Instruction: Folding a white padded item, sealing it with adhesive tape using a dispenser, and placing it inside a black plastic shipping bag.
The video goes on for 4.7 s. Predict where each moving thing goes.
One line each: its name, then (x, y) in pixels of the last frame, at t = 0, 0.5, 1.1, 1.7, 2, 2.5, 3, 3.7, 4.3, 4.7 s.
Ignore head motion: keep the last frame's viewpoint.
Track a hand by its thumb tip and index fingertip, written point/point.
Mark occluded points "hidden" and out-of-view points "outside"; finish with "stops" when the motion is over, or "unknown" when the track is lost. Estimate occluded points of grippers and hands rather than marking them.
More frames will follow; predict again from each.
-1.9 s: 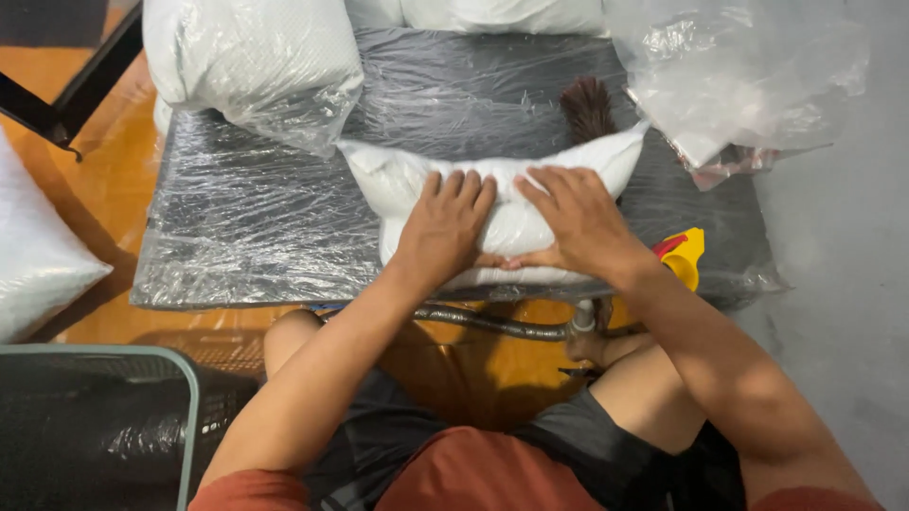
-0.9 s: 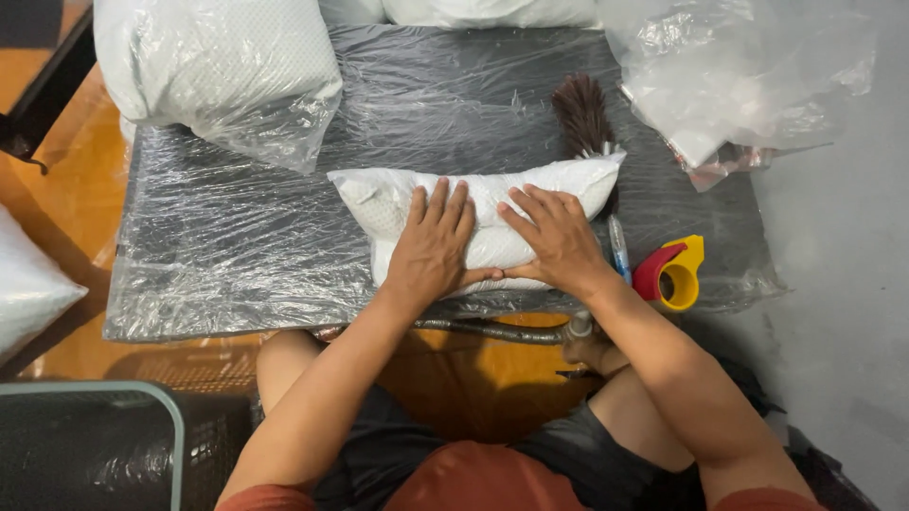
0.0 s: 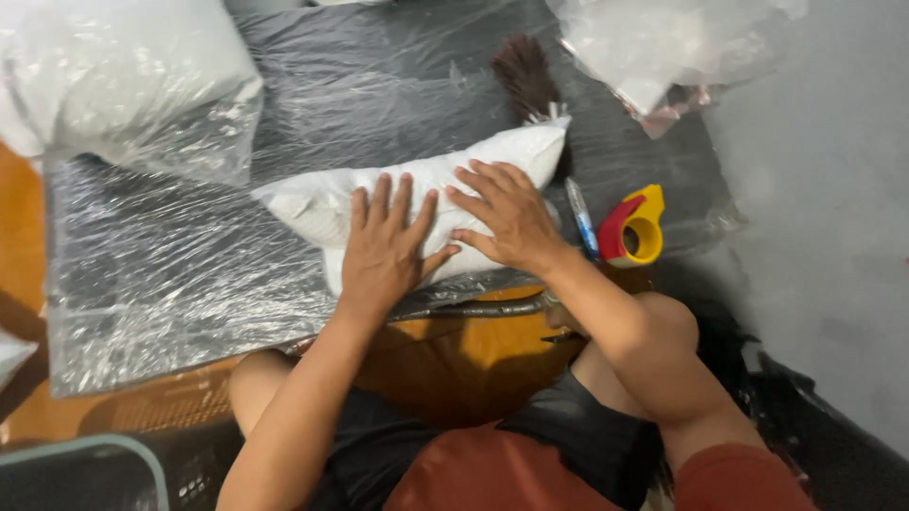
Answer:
white plastic-wrapped folded pillow: (426, 210) (432, 221) (436, 225) (437, 224) (438, 220) (436, 215) (442, 211) stops
left hand: (459, 250)/(437, 195) (463, 261)/(457, 211) (465, 266)/(454, 220) (459, 246)/(452, 212) (461, 245)/(451, 209) (460, 236)/(450, 198) (467, 231)/(453, 199) (464, 231)/(454, 191) (478, 234)/(458, 190) (474, 230)/(456, 194)
right hand: (449, 235)/(446, 195) (453, 249)/(453, 210) (458, 246)/(454, 211) (453, 234)/(447, 202) (456, 233)/(447, 198) (458, 218)/(448, 189) (460, 221)/(451, 194) (459, 203)/(452, 186) (465, 198)/(462, 183) (546, 190)/(552, 159)

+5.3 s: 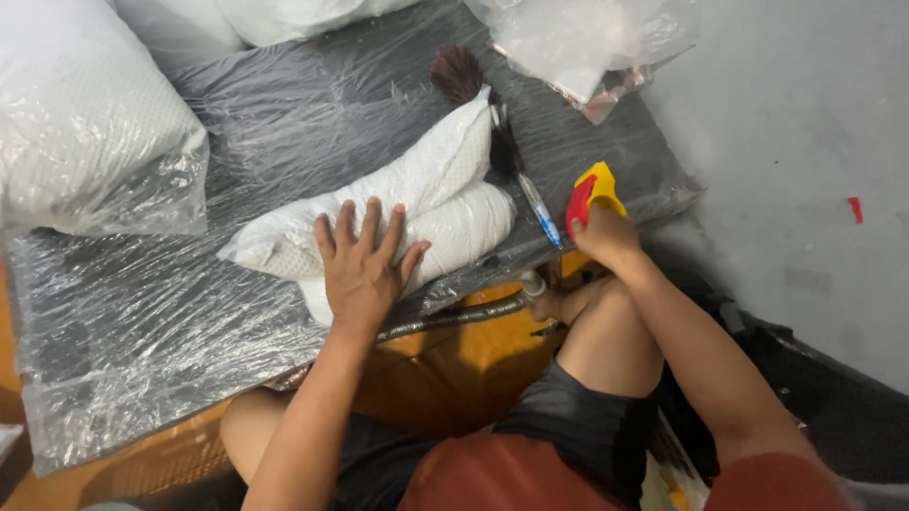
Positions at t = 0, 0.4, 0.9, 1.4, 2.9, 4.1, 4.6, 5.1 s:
white plastic-wrapped folded pillow: (391, 220) (385, 222) (380, 232) (381, 238) (380, 244) (376, 234) (371, 222) (377, 221)
red and yellow tape dispenser: (594, 203) (632, 172) (530, 176) (425, 172) (419, 175) (395, 191) (396, 230) (458, 306)
left hand: (428, 241)/(402, 210) (428, 243)/(401, 210) (430, 248)/(397, 214) (428, 251)/(403, 216) (428, 249)/(401, 220) (422, 238)/(337, 189) (418, 229)/(349, 175) (419, 230)/(377, 188)
right hand: (569, 221)/(586, 220) (687, 177)/(663, 187) (574, 175)/(560, 189) (431, 143)/(436, 145) (403, 134)/(424, 144) (373, 173)/(387, 179) (389, 230)/(391, 238) (470, 321)/(459, 306)

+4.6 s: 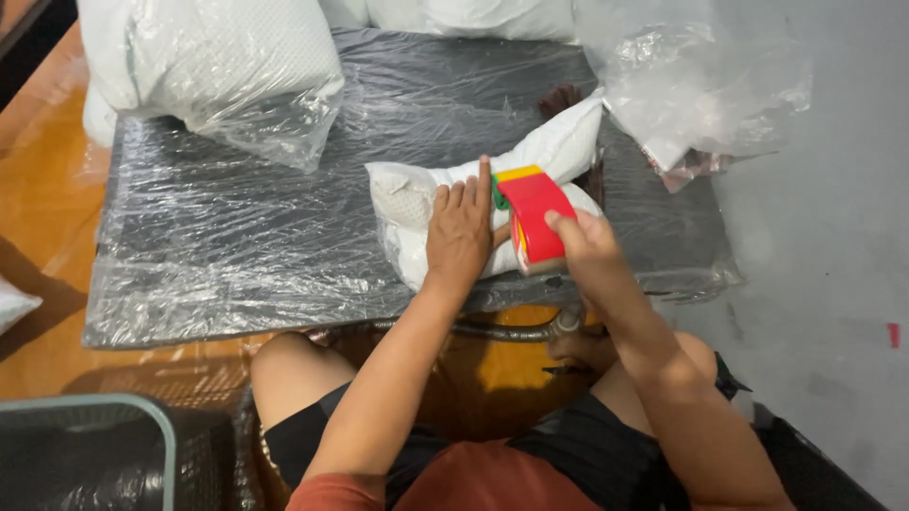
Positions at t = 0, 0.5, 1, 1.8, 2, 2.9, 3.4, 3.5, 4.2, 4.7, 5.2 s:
white plastic-wrapped folded pillow: (483, 207) (490, 208) (499, 208) (502, 211) (507, 218) (526, 257) (526, 270) (524, 272) (533, 275) (530, 260) (515, 234)
red and yellow tape dispenser: (534, 216) (547, 309) (537, 326) (528, 340) (525, 357) (535, 392) (532, 394) (529, 396) (526, 396) (515, 399) (674, 236)
left hand: (519, 228)/(483, 160) (523, 228)/(501, 179) (525, 239)/(507, 191) (533, 260)/(502, 201) (536, 277)/(511, 218) (537, 320)/(535, 280) (533, 325)/(533, 295) (532, 326)/(533, 297) (529, 326)/(536, 302) (533, 313)/(535, 284) (538, 286)/(524, 236)
right hand: (539, 212)/(527, 222) (566, 319)/(549, 305) (560, 336)/(545, 330) (550, 353)/(537, 356) (549, 369)/(533, 362) (558, 397)/(546, 413) (554, 391)/(537, 395) (553, 392)/(534, 396) (547, 390)/(531, 396) (531, 387)/(520, 392) (666, 251)/(676, 265)

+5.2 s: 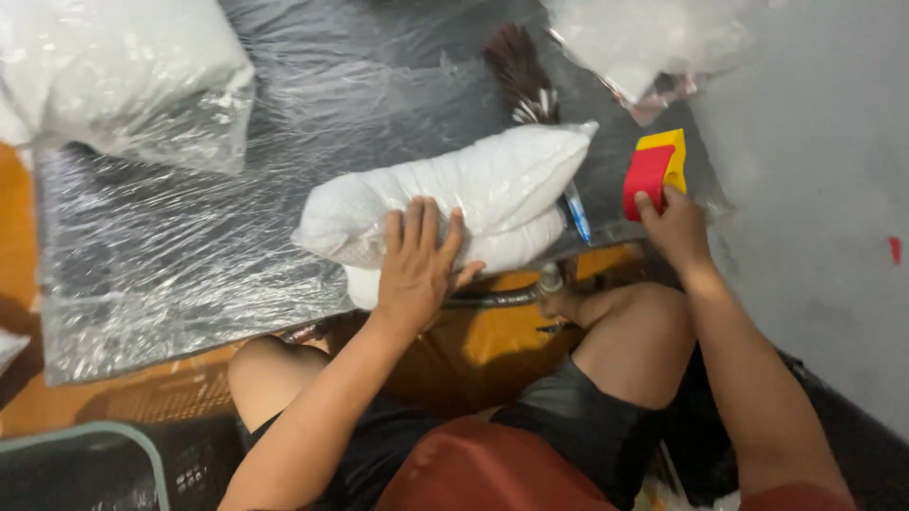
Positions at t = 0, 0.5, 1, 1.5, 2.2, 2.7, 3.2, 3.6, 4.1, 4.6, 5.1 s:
white plastic-wrapped folded pillow: (443, 213) (442, 206) (428, 204) (445, 196) (453, 202) (474, 191) (471, 205) (430, 224) stops
red and yellow tape dispenser: (653, 173) (635, 160) (648, 168) stops
black plastic shipping bag: (824, 426) (824, 426) (824, 426) (824, 426) (824, 426) (856, 456) outside (741, 156) (432, 100) (390, 104) (374, 144)
left hand: (484, 261)/(458, 212) (483, 256)/(456, 208) (475, 244)/(440, 185) (464, 225)/(440, 174) (493, 245)/(455, 133) (476, 233)/(456, 127) (473, 240)/(462, 136) (444, 142)/(444, 114) (381, 131)/(366, 116) (305, 130)/(326, 120) (227, 161)/(236, 150)
right hand: (637, 195)/(652, 208) (630, 142)/(660, 115) (408, 176)/(416, 130) (463, 236)/(474, 187) (483, 258)/(521, 206) (803, 396)/(847, 379) outside (577, 206)/(576, 188) (430, 220)/(419, 217) (508, 153)/(534, 104) (525, 147)/(545, 122)

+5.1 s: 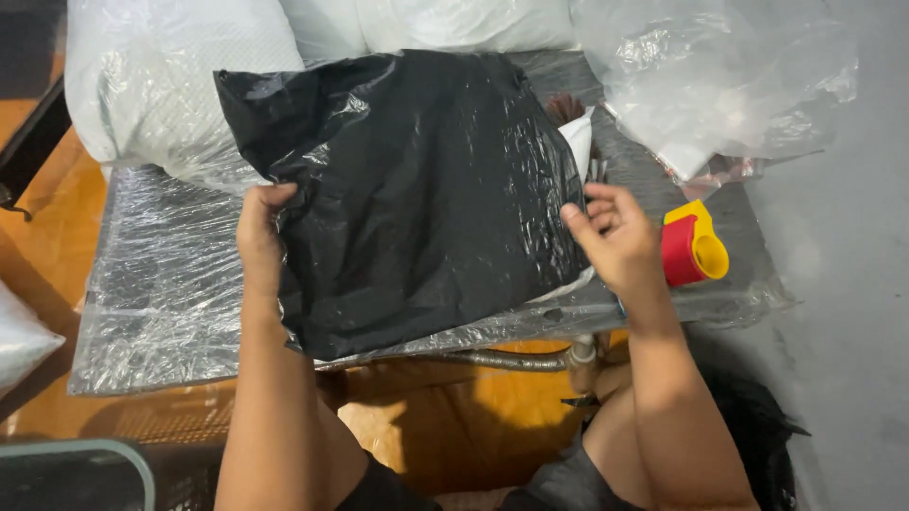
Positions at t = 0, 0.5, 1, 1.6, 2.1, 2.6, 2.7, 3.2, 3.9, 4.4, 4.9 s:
white plastic-wrapped folded pillow: (571, 149) (571, 149) (571, 149) (571, 149) (482, 231) (557, 293) (572, 326) (550, 387) (506, 330) stops
black plastic shipping bag: (419, 196) (443, 200) (422, 197) (370, 164) (251, 153) (234, 169) (235, 174) (373, 233) (362, 213) (337, 236) (366, 225)
left hand: (277, 196)/(287, 186) (303, 181)/(301, 172) (474, 259)/(464, 249) (243, 184)/(252, 184) (201, 216)/(171, 209) (262, 184)/(246, 188) (271, 190)/(258, 189) (397, 289)/(399, 275) (359, 264)/(353, 249) (378, 272)/(377, 258) (382, 267)/(369, 259)
right hand: (568, 213)/(590, 191) (558, 220)/(570, 203) (511, 269)/(524, 266) (465, 303)/(462, 258) (490, 306)/(456, 207) (569, 367)/(525, 241) (600, 409)/(549, 274) (610, 477)/(576, 311) (525, 360)/(530, 265) (514, 365)/(522, 261) (485, 372)/(522, 271)

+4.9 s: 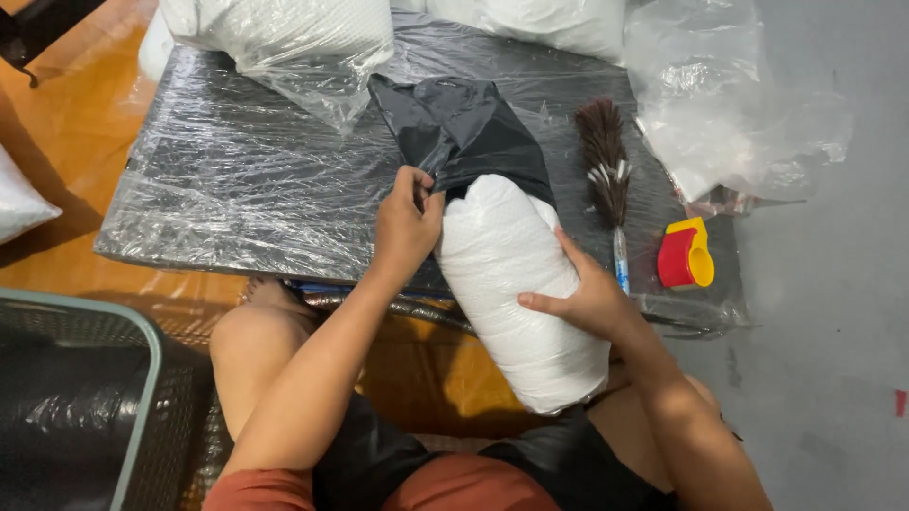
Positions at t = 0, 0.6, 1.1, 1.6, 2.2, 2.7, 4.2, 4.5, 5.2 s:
white plastic-wrapped folded pillow: (523, 291) (524, 301) (532, 277) (544, 250) (533, 203) (548, 205) (542, 249) (526, 263) (525, 275)
black plastic shipping bag: (462, 142) (470, 125) (499, 107) (538, 81) (589, 60) (605, 69) (612, 120) (585, 129) (601, 127)
left hand: (437, 198)/(428, 188) (468, 203)/(469, 206) (452, 190)/(451, 178) (475, 165)/(477, 151) (520, 162)/(496, 119) (557, 172)/(523, 131) (586, 210)/(526, 95) (563, 216)/(503, 112) (550, 253)/(486, 110)
right hand: (518, 303)/(558, 231) (518, 295)/(562, 226) (539, 272)/(591, 218) (549, 254)/(620, 195) (511, 232)/(602, 184) (576, 185)/(614, 146) (673, 159)/(665, 123) (641, 182)/(603, 170) (627, 210)/(616, 173)

